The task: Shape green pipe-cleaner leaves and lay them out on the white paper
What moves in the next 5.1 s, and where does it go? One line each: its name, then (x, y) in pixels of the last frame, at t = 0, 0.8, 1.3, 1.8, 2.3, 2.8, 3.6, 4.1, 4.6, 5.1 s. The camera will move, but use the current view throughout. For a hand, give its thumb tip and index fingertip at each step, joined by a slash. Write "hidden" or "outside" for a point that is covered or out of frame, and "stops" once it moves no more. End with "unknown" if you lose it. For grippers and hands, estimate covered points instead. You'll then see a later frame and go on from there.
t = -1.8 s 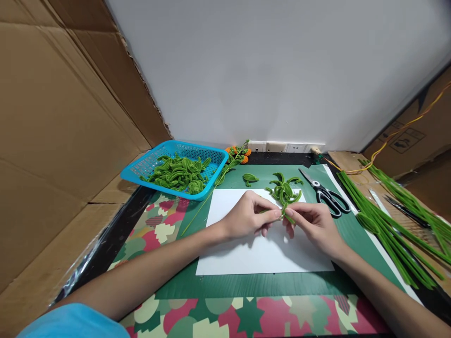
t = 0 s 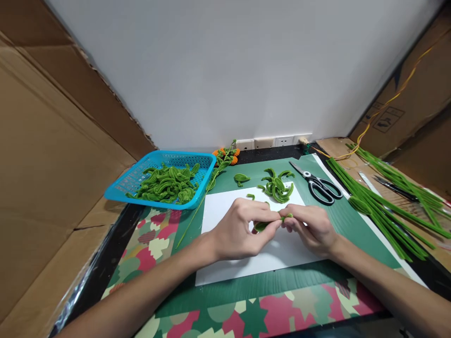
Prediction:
green pipe-cleaner leaf: (265, 224) (267, 204) (266, 207) (261, 214) (261, 210) (276, 211) (279, 212) (265, 218) (267, 208) (280, 207)
left hand: (281, 223)/(285, 234) (273, 206)/(275, 212) (287, 210)/(280, 215) (282, 213)/(280, 223) (272, 208)/(278, 211) (274, 215)/(284, 218) (274, 221)/(284, 221) (290, 225)/(279, 244) (278, 209)/(282, 205) (286, 215)/(287, 220)
right hand: (289, 220)/(279, 224) (280, 205)/(278, 205) (285, 211)/(280, 205) (289, 215)/(280, 214) (280, 204)/(277, 206) (283, 208)/(283, 220) (283, 209)/(292, 228) (290, 224)/(287, 232) (282, 200)/(297, 218) (282, 197)/(291, 219)

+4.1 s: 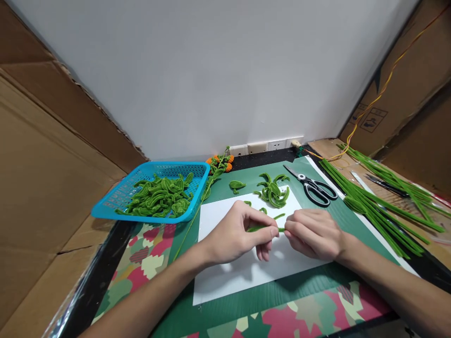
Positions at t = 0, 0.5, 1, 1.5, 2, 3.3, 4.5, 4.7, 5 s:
green pipe-cleaner leaf: (262, 228) (265, 217) (278, 215) (276, 213) (279, 216) (275, 218) (278, 218) (272, 212) (272, 210)
left hand: (288, 234)/(278, 256) (276, 218)/(279, 213) (284, 223)/(285, 227) (280, 218)/(278, 229) (278, 222)/(273, 239) (280, 224)/(274, 241) (284, 227)/(279, 243) (277, 218)/(276, 222) (272, 210)/(277, 221)
right hand: (288, 232)/(286, 241) (279, 208)/(295, 225) (278, 205)/(290, 226) (279, 204)/(290, 221) (278, 215)/(274, 217) (278, 208)/(275, 217) (282, 211)/(273, 210) (284, 210)/(271, 206) (285, 210)/(267, 204)

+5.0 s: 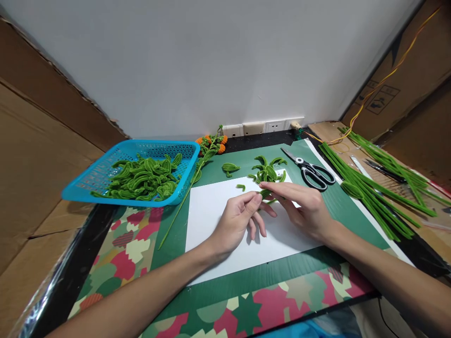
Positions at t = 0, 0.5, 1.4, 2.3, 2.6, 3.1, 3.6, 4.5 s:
green pipe-cleaner leaf: (266, 194) (269, 204) (271, 211) (275, 203) (274, 208) (274, 206) (272, 210) (271, 206)
left hand: (265, 195)/(271, 206) (280, 216)/(267, 219) (283, 227)/(267, 231) (281, 218)/(277, 217) (283, 223)/(271, 223) (281, 221)/(273, 214) (282, 221)/(278, 222) (275, 216)/(272, 217)
right hand: (279, 194)/(260, 188) (277, 198)/(262, 196) (275, 205)/(263, 207) (279, 198)/(269, 188) (274, 201)/(269, 202) (277, 193)/(272, 193) (276, 203)/(272, 210) (276, 203)/(270, 201)

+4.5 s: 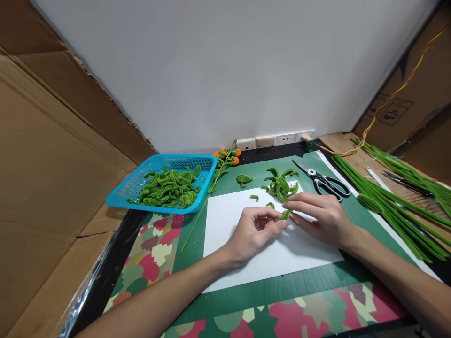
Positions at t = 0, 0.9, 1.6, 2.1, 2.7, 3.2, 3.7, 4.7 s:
green pipe-cleaner leaf: (286, 215) (280, 204) (282, 205) (283, 206) (279, 210) (281, 213) (281, 216) (281, 210)
left hand: (290, 224)/(287, 226) (289, 218)/(278, 224) (282, 212)/(277, 225) (284, 214)/(283, 210) (284, 216)/(280, 228) (284, 221)/(279, 231) (283, 219)/(277, 232) (283, 215)/(274, 229)
right hand: (290, 212)/(285, 209) (292, 203)/(293, 212) (294, 207)/(303, 219) (291, 210)/(300, 224) (285, 211)/(275, 209) (287, 212)/(276, 212) (288, 214)/(276, 213) (286, 213)/(281, 211)

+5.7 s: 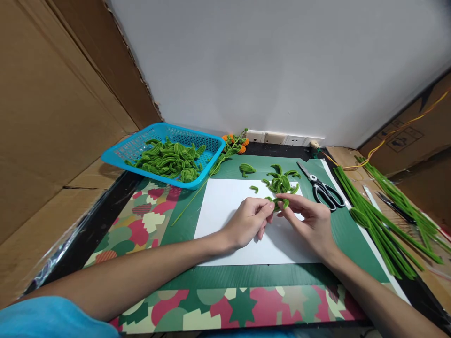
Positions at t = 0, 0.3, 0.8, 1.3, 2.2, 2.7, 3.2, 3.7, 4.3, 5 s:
green pipe-cleaner leaf: (279, 204) (276, 203) (285, 205) (282, 203) (286, 192) (280, 197) (279, 203) (278, 207) (273, 202) (271, 199)
left hand: (275, 202)/(269, 223) (273, 197)/(271, 217) (285, 213)/(273, 225) (284, 207)/(280, 212) (281, 206)/(278, 214) (280, 202)/(273, 205) (287, 214)/(275, 215) (284, 210)/(278, 227) (283, 215)/(276, 237) (270, 192)/(270, 206)
right hand: (281, 208)/(274, 199) (282, 203)/(269, 193) (285, 206)/(277, 205) (284, 203)/(278, 201) (292, 191)/(285, 189) (288, 197)/(281, 196) (289, 199)/(281, 204) (287, 200)/(280, 204) (279, 201)/(279, 202) (283, 209)/(283, 213)

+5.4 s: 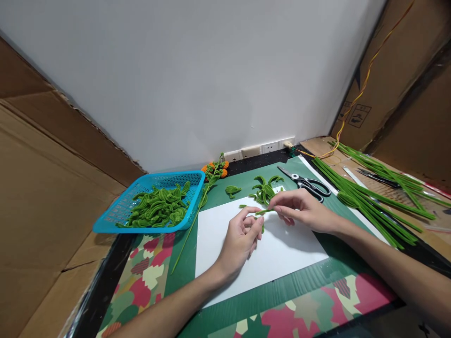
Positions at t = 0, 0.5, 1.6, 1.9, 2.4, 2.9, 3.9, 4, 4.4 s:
short straight green pipe-cleaner piece: (264, 212) (270, 217) (261, 223) (260, 226) (261, 225) (265, 220) (261, 212) stops
left hand: (265, 216)/(263, 215) (270, 222)/(271, 235) (281, 243)/(265, 206) (282, 243)/(267, 207) (281, 241)/(266, 206) (278, 236)/(264, 205) (265, 215)/(262, 211) (264, 214)/(261, 210) (264, 217)/(262, 208)
right hand: (273, 209)/(270, 212) (271, 216)/(266, 217) (266, 222)/(266, 225) (265, 224)/(265, 225) (264, 221)/(263, 224) (263, 219)/(265, 219) (264, 213)/(256, 210) (264, 214)/(258, 209) (267, 219)/(263, 219)

